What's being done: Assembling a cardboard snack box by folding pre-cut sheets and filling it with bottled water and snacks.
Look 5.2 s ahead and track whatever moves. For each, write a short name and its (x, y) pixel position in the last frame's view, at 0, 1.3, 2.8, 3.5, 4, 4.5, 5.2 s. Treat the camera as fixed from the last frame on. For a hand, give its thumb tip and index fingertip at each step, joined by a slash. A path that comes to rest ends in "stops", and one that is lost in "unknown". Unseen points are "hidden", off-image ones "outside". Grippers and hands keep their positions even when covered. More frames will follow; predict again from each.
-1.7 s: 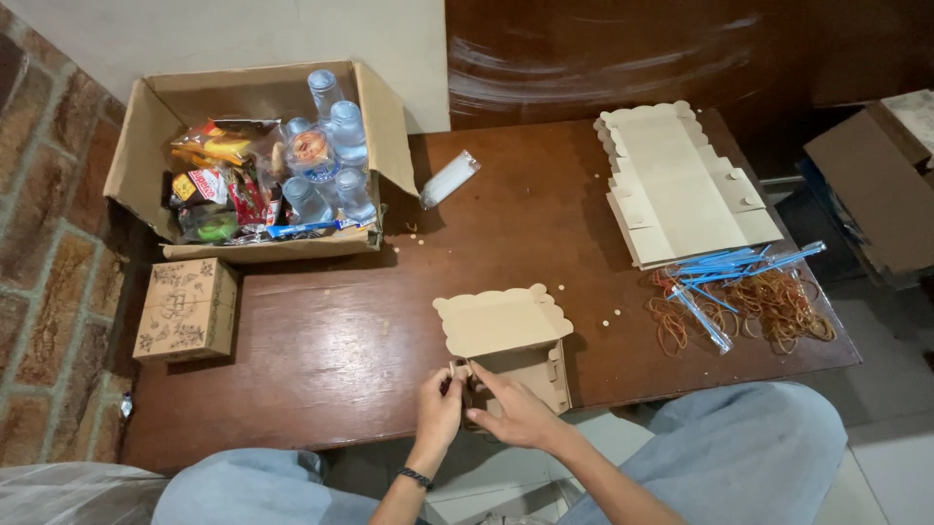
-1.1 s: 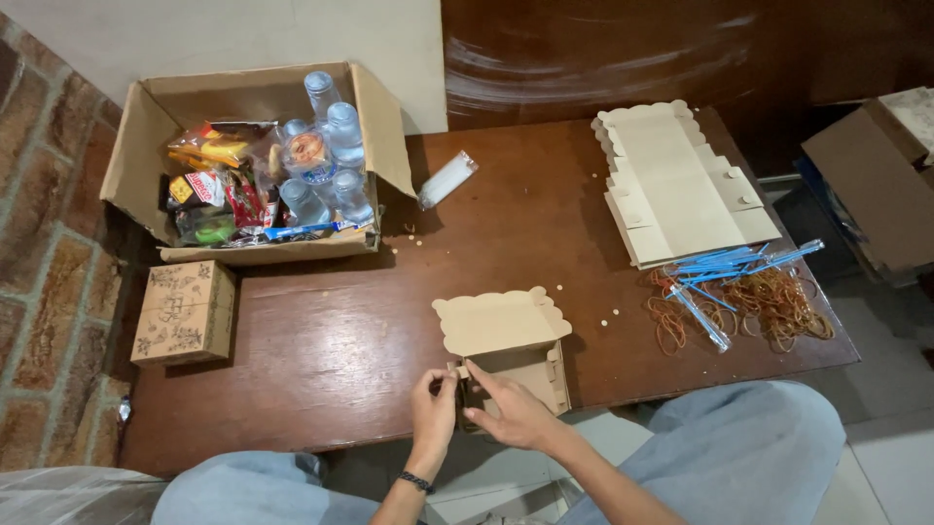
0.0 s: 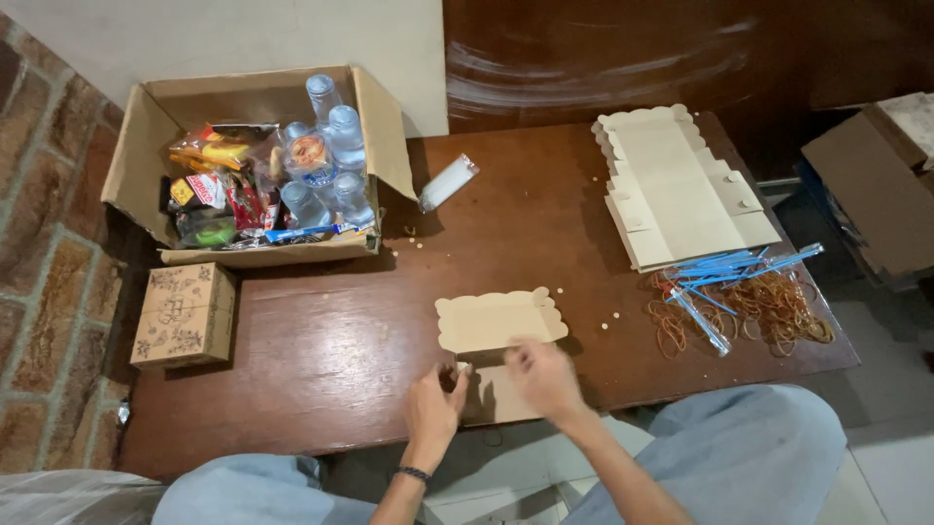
small cardboard snack box with scalloped lid: (501, 354) (494, 367) (494, 388) (493, 376) (489, 368) (501, 360) (529, 351)
left hand: (467, 366)/(459, 380) (434, 347)/(427, 324) (455, 375)/(466, 359) (445, 371)/(457, 366) (425, 366)/(437, 350) (444, 369)/(445, 362) (474, 382)/(476, 359)
right hand: (515, 359)/(511, 345) (549, 327)/(545, 302) (494, 366)/(499, 344) (517, 351)/(516, 353) (547, 337)/(544, 335) (538, 344)/(568, 329) (483, 386)/(481, 364)

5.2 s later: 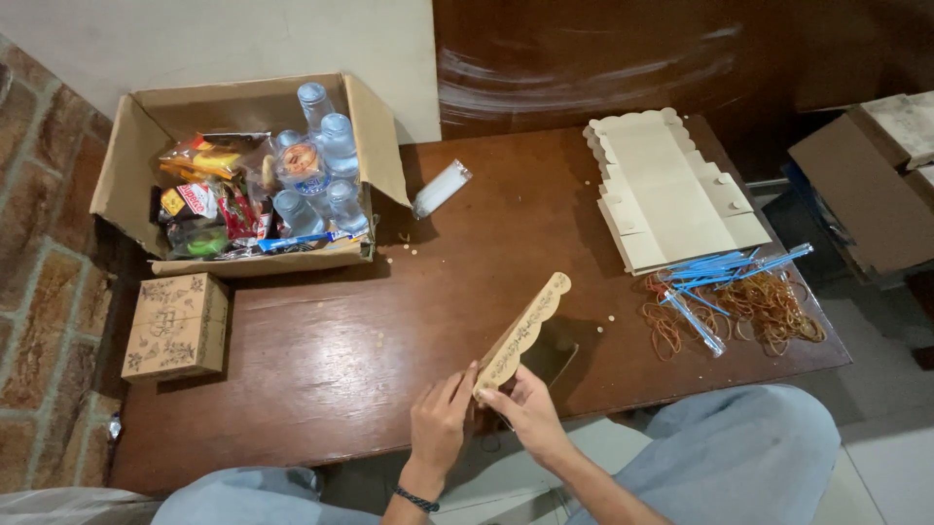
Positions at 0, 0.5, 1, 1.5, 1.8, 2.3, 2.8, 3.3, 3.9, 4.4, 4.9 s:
small cardboard snack box with scalloped lid: (525, 354) (530, 345) (531, 345) (532, 345) (531, 345) (529, 345) (529, 345) (523, 343) (515, 341) (514, 350) (505, 354)
left hand: (471, 386)/(472, 364) (470, 386)/(472, 376) (477, 386)/(487, 374) (478, 386)/(484, 376) (479, 387)/(482, 378) (474, 386)/(482, 386) (473, 392)/(486, 375) (467, 384)/(475, 370) (460, 377)/(465, 371) (459, 380)/(462, 374) (445, 375)/(448, 372)
right hand: (480, 391)/(478, 368) (498, 377)/(498, 377) (496, 380)/(489, 378) (492, 381)/(492, 383) (491, 382)/(493, 383) (495, 381)/(496, 383) (492, 383)/(493, 382) (492, 394)/(476, 375) (506, 389)/(476, 376) (563, 327)/(586, 277) (534, 323)/(543, 291)

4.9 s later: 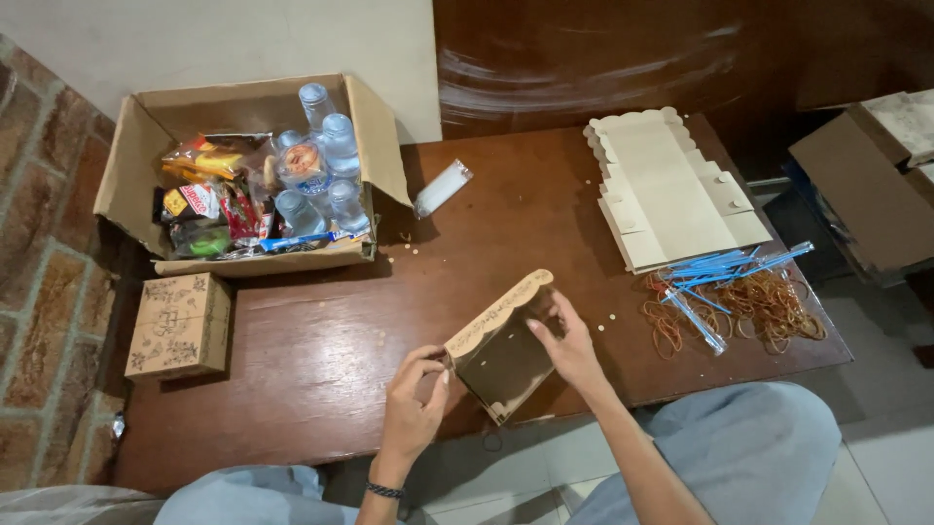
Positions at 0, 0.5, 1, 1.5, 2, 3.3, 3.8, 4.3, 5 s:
small cardboard snack box with scalloped lid: (505, 353) (505, 362) (490, 370) (479, 377) (464, 384) (428, 371) stops
left hand: (445, 374)/(448, 371) (433, 369)/(438, 366) (429, 365)/(416, 339) (407, 363)/(405, 346) (393, 361)/(364, 342) (472, 387)/(473, 384) (475, 390)/(482, 379) (474, 386)/(480, 385) (476, 388)/(483, 387)
right hand: (534, 322)/(543, 291) (543, 321)/(554, 300) (542, 333)/(538, 326) (529, 344)/(523, 332) (510, 360)/(513, 355) (494, 378)/(486, 372) stops

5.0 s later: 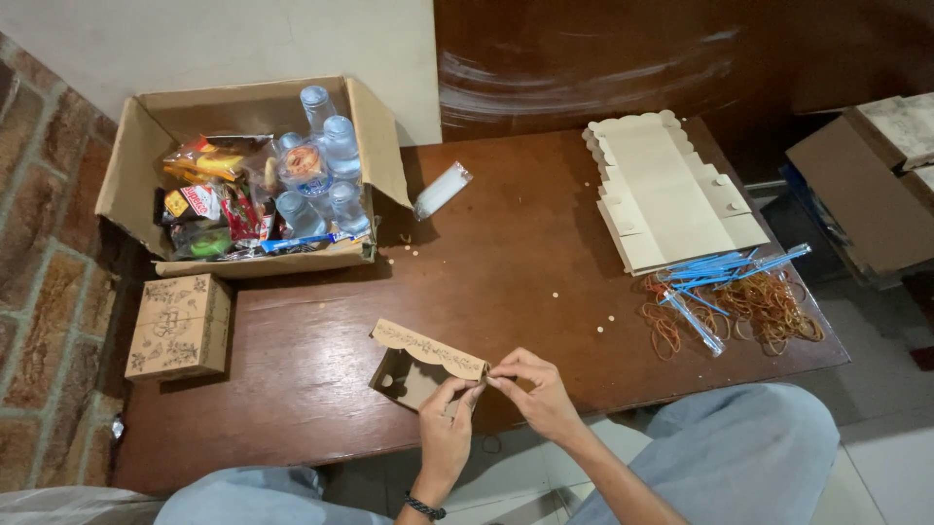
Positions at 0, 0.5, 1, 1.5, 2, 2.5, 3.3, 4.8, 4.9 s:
small cardboard snack box with scalloped lid: (425, 372) (423, 366) (427, 367) (432, 366) (460, 364) (482, 351) (478, 350) (484, 342) (484, 342)
left hand: (477, 388)/(483, 387) (477, 389)/(481, 379) (484, 394)/(489, 379) (492, 399)/(494, 376) (486, 398)/(488, 368) (511, 426)/(511, 410) (454, 402)/(422, 364) (264, 281)/(245, 258) (252, 275)/(242, 260)
right hand: (490, 380)/(485, 376) (489, 382)/(483, 380) (490, 382)/(490, 380) (488, 382)/(497, 373) (527, 354)/(530, 354) (539, 327)/(557, 314) (514, 355)/(541, 308) (523, 386)/(517, 345) (524, 387)/(521, 345)

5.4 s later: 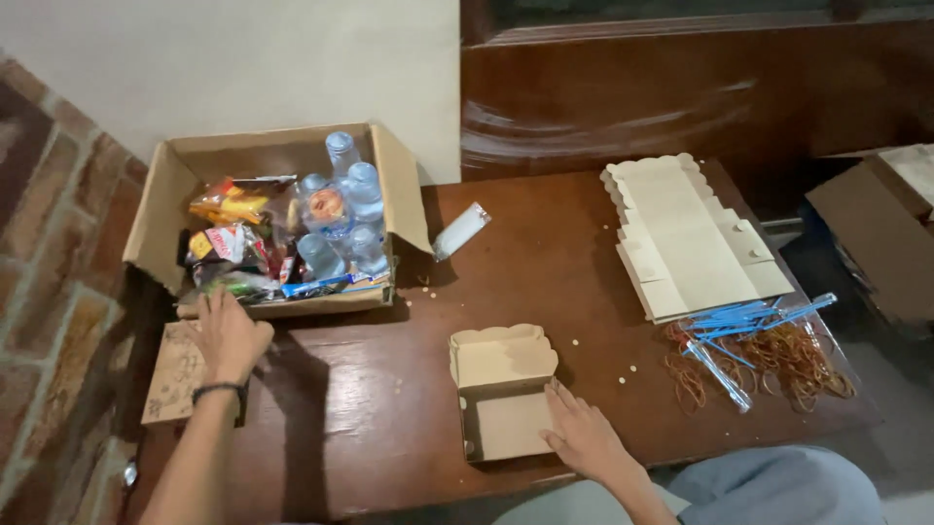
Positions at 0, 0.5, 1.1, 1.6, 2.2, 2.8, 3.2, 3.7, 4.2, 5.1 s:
green cake in clear wrapper: (233, 290) (386, 376) (543, 400) (528, 405) (508, 419) (509, 420) (511, 419) (509, 416) stops
left hand: (252, 339)/(233, 305) (395, 444)/(376, 399) (471, 471)/(477, 441) (484, 451)/(465, 410) (486, 456)/(470, 418) (481, 458)/(476, 417) (483, 458)/(478, 415) (481, 448)/(474, 418) (378, 282)/(367, 265) (370, 198)/(380, 181)
right hand: (544, 433)/(548, 386) (542, 416)/(547, 386) (546, 413)/(557, 390) (530, 424)/(541, 400) (495, 458)/(498, 442) (492, 466)/(498, 452) (492, 467)/(504, 456) (495, 469)/(500, 454) (498, 470)/(496, 448) (497, 470)/(495, 448)

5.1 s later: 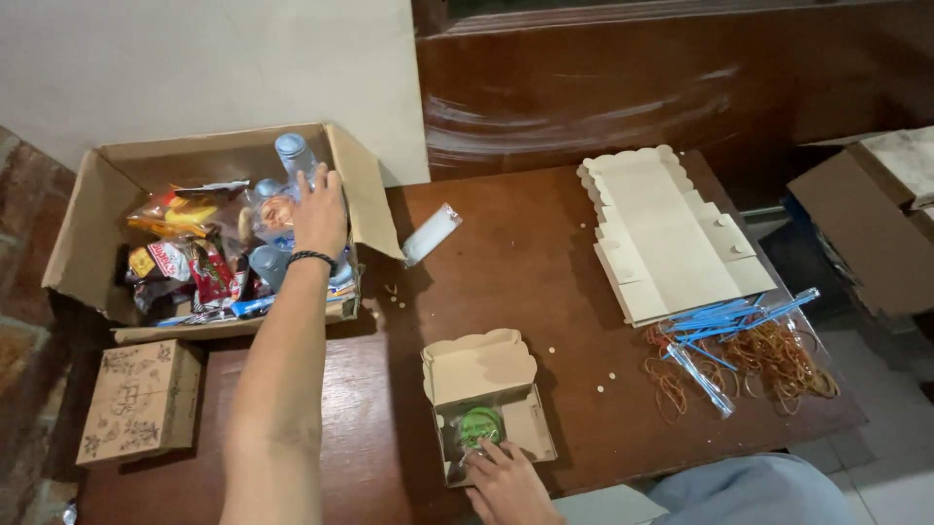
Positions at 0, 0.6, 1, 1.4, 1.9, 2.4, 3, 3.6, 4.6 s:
green cake in clear wrapper: (479, 427) (480, 433) (483, 432) (481, 443) (477, 434) (476, 434) (478, 434) (477, 432) (476, 448)
sealed plastic water cup: (324, 187) (269, 270) (476, 477) (558, 428) (514, 431) (510, 424) (514, 427) (515, 426) (515, 434)
left hand: (324, 206)/(334, 187) (290, 276)/(261, 272) (470, 524)/(461, 514) (494, 511)/(492, 464) (487, 498)/(486, 457) (487, 499)/(484, 459) (486, 497)/(483, 460) (483, 498)/(485, 457) (449, 451)/(434, 420)
right hand: (468, 492)/(466, 468) (464, 497)/(461, 465) (475, 496)/(469, 466) (533, 436)/(554, 398) (508, 444)/(528, 395) (497, 442)/(518, 404) (505, 438)/(515, 412) (483, 455)/(505, 431) (505, 462)/(518, 436)

